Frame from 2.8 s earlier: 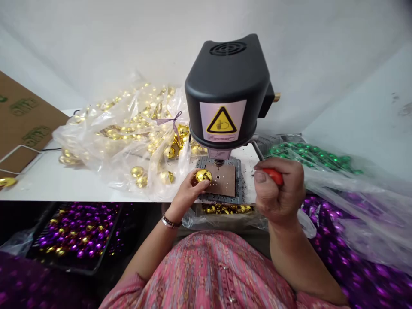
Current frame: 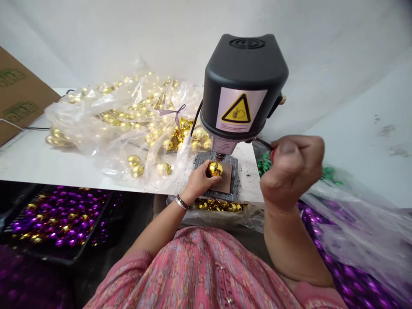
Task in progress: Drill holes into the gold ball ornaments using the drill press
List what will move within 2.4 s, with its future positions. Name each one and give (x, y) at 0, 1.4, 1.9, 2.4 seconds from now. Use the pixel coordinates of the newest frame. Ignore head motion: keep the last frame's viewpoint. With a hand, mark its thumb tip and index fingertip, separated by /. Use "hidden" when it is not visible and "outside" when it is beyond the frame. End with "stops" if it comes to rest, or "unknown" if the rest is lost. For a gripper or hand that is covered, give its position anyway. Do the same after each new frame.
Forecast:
gold ball ornament: (165, 169) hidden (161, 168) (190, 180)
left hand: (219, 178)/(216, 165) (167, 166)/(174, 160) (160, 171)/(160, 161) (189, 181)/(193, 174)
right hand: (282, 150)/(270, 149) (275, 153)/(267, 155) unknown

